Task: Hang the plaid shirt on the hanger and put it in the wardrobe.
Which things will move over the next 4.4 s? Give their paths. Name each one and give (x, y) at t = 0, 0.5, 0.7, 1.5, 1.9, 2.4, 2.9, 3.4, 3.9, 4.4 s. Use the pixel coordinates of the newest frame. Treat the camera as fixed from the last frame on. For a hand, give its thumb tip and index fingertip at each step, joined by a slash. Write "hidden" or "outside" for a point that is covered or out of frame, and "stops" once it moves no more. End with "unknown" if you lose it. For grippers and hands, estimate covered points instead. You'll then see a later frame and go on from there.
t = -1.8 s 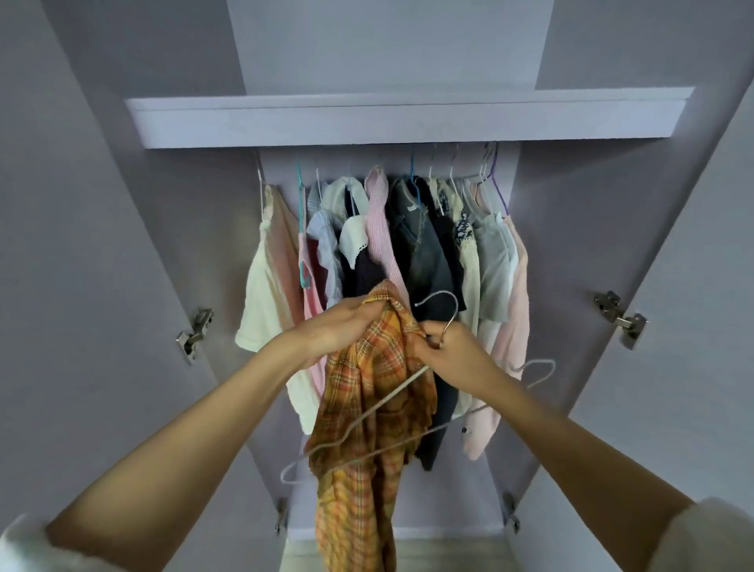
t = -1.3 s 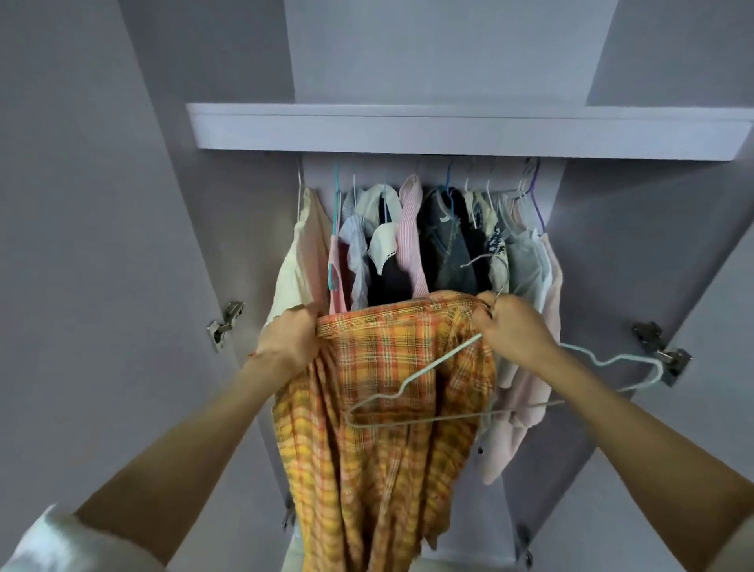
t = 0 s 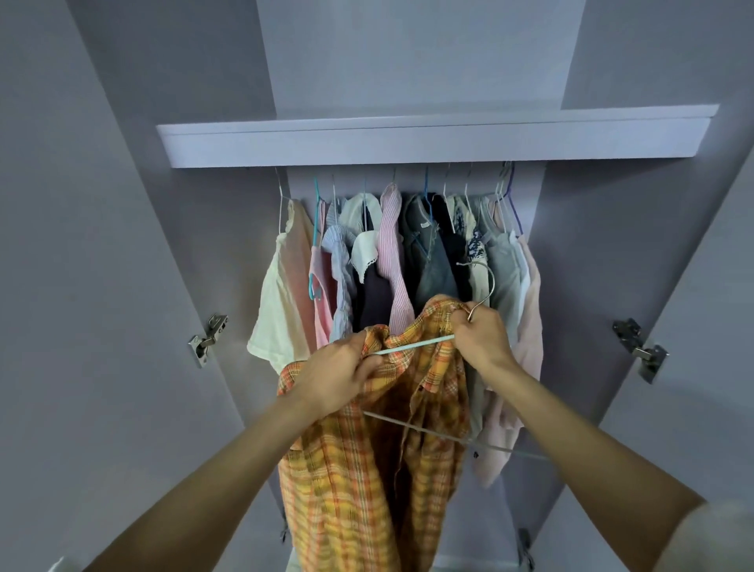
orange plaid shirt: (375, 442) (367, 441) (339, 453) (326, 448) (350, 436) (380, 426) (366, 445) (356, 422) (364, 416) (340, 413)
pale mint wire hanger: (442, 366) (413, 340) (435, 358) (424, 387) (410, 379) (392, 359) (373, 357) (352, 327) (366, 330) (360, 304)
left hand: (382, 352)/(365, 352) (315, 334)/(325, 322) (308, 356)/(343, 336) (298, 367)/(332, 348) (275, 376)/(314, 352) (274, 355)/(305, 328) (284, 351)/(298, 330) (261, 338)/(269, 314) (285, 348)/(294, 323) (271, 329)/(274, 320)
right hand: (456, 310)/(453, 326) (457, 337)/(479, 348) (418, 361)/(418, 343) (362, 353)/(368, 349) (440, 330)/(442, 322) (474, 313)/(464, 289) (501, 310)/(497, 317) (488, 284)/(470, 288) (507, 267)/(487, 277) (438, 302)/(432, 289)

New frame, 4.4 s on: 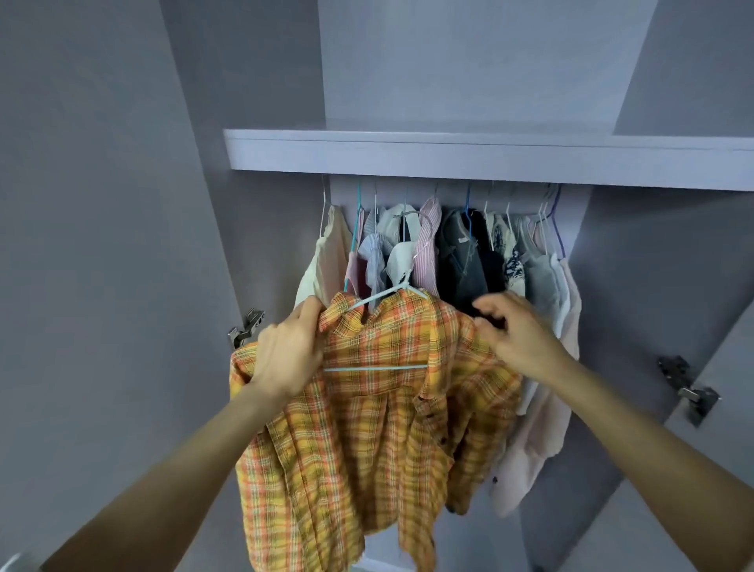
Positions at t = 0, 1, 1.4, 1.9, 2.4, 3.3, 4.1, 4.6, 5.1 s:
orange plaid shirt: (368, 419) (400, 450) (370, 438) (375, 438) (412, 452) (403, 445) (443, 451) outside (670, 491)
pale mint wire hanger: (396, 313) (399, 339) (401, 343) (392, 346) (402, 331) (409, 334) (466, 326) (652, 392) (686, 279)
left hand: (309, 328)/(312, 320) (318, 297)/(313, 303) (297, 292)/(295, 294) (305, 309)/(298, 325) (340, 345)/(326, 314) (369, 329)/(392, 299) (453, 320)/(454, 308) (554, 394)/(546, 382) (553, 368)/(551, 358)
right hand: (475, 319)/(469, 305) (421, 325)/(416, 325) (417, 338)/(413, 345) (412, 340)/(403, 333) (414, 323)/(412, 326) (474, 314)/(453, 300) (537, 415)/(545, 424) outside outside

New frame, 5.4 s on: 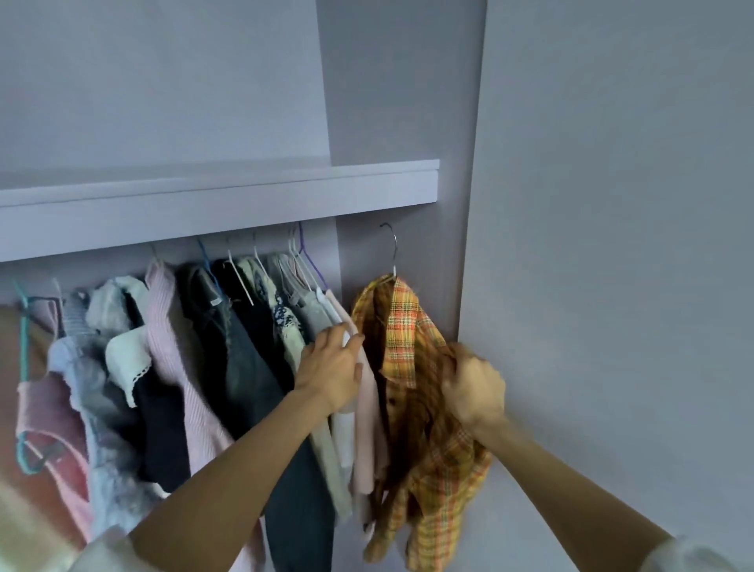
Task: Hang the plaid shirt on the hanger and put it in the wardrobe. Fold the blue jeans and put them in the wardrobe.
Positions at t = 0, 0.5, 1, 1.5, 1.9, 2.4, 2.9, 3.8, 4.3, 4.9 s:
orange plaid shirt: (418, 419) (390, 378) (381, 372) (380, 381) (380, 381) hidden hidden hidden hidden hidden
pale mint wire hanger: (394, 265) (360, 239) (339, 240) (329, 244) hidden hidden hidden hidden hidden hidden
left hand: (361, 357)/(362, 326) (353, 346)/(357, 309) (340, 350)/(343, 317) (272, 447)/(270, 419) outside unknown
right hand: (450, 360)/(447, 347) (392, 303)/(389, 287) (377, 311)/(374, 291) (347, 422)/(332, 420) outside unknown

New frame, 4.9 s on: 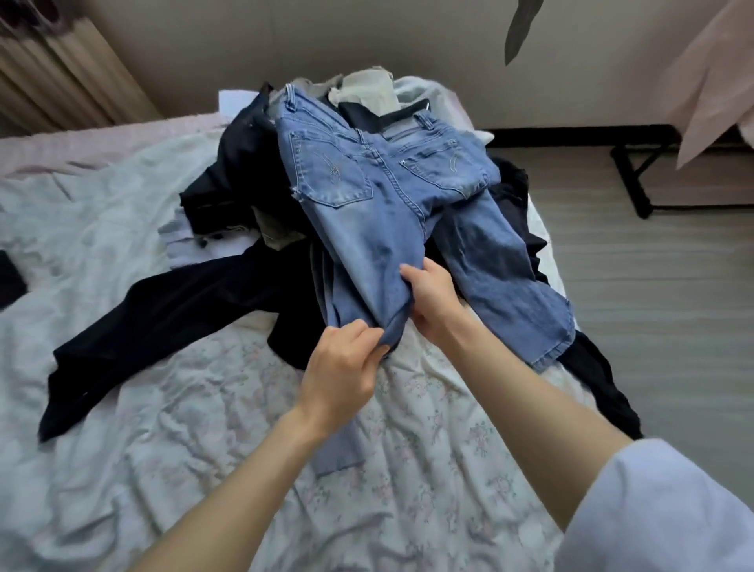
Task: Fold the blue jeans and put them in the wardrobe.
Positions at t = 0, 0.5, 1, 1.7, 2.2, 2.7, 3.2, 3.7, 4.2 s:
blue jeans: (406, 212) (433, 472) outside outside outside hidden hidden hidden hidden
left hand: (378, 338)/(373, 349) outside outside outside unknown
right hand: (397, 273)/(390, 265) outside outside outside unknown

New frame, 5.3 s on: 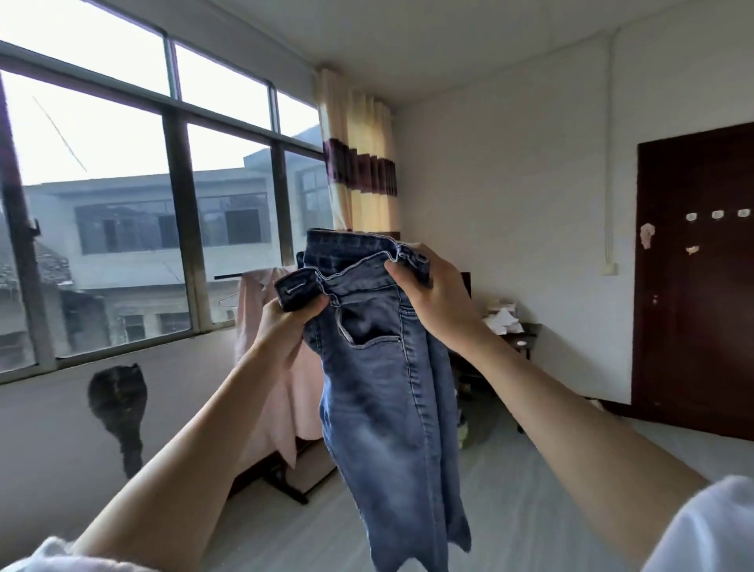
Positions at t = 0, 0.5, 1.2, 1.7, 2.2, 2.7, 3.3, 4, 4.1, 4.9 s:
blue jeans: (383, 401) outside outside outside outside outside outside outside outside outside
left hand: (326, 306)/(321, 295) outside unknown
right hand: (388, 263)/(391, 266) outside unknown

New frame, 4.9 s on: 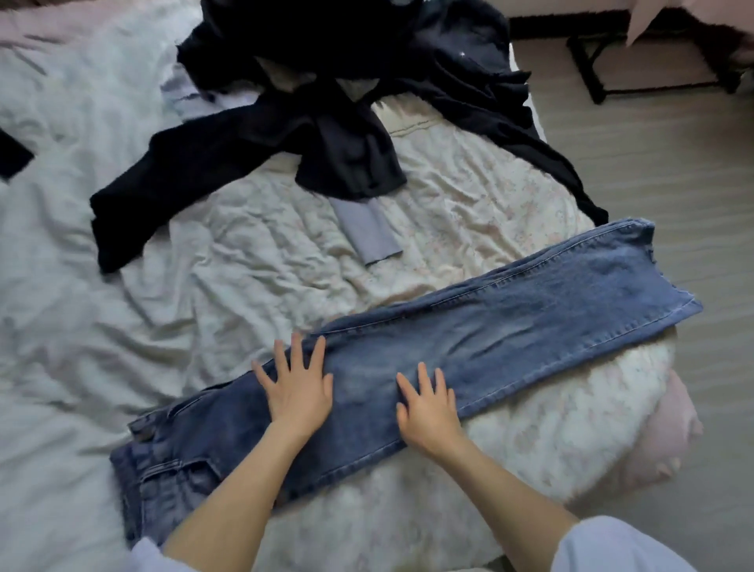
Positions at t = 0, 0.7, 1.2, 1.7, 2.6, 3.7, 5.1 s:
blue jeans: (406, 368) (385, 384) (392, 385) (467, 353) (471, 339) (556, 305) (558, 311)
left hand: (329, 368)/(317, 332) (207, 439)/(181, 397) (219, 426)/(202, 388) (384, 335)/(375, 327) (346, 349)/(311, 328) (489, 311)/(435, 292) (560, 273)/(545, 250)
right hand: (399, 399)/(398, 367) (254, 504)/(254, 452) (204, 476)/(225, 427) (417, 379)/(412, 355) (332, 445)/(371, 374) (592, 333)/(593, 308) (641, 314)/(630, 286)

